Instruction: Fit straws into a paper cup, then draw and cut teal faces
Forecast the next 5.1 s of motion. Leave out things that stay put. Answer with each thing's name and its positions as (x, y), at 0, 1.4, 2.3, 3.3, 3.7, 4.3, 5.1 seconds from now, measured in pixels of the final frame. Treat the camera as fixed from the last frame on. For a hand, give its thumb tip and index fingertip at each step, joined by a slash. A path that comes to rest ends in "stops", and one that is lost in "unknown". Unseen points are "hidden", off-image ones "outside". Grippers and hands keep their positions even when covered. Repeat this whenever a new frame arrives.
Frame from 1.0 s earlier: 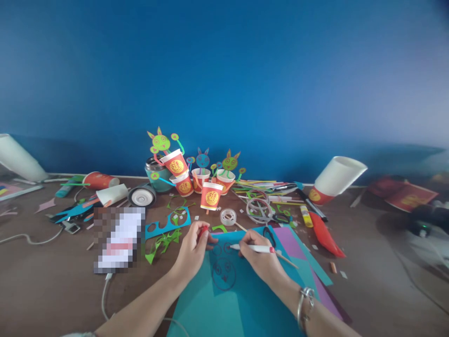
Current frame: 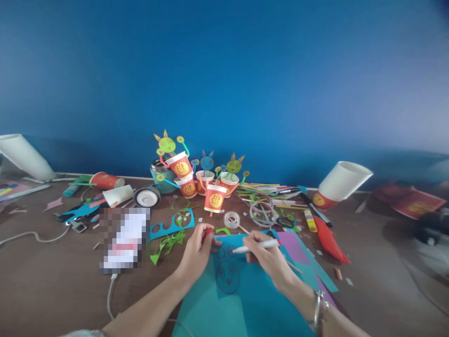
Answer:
white marker with red tip: (256, 246) (243, 252) stops
right hand: (243, 239)/(249, 251) (231, 247)/(236, 255) stops

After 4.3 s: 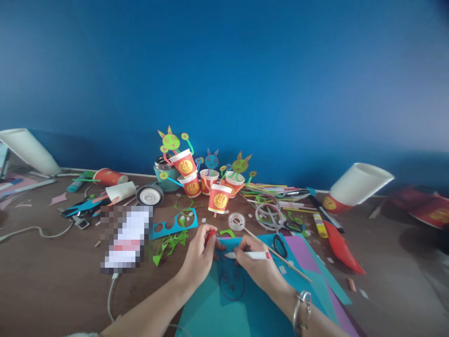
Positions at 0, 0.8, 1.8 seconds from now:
white marker with red tip: (248, 255) (249, 254) (269, 249)
red marker cap: (210, 233) (211, 233) (217, 242)
left hand: (218, 233)/(218, 232) (218, 233)/(218, 232) (221, 248)/(225, 241)
right hand: (237, 249)/(241, 258) (238, 248)/(243, 256) (257, 239)/(260, 250)

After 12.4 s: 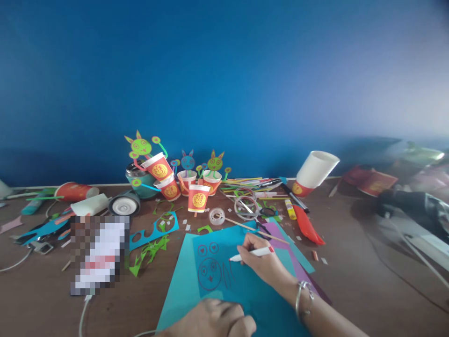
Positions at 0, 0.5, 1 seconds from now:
right hand: (239, 247)/(248, 256) (242, 249)/(250, 256) (246, 255)/(252, 258)

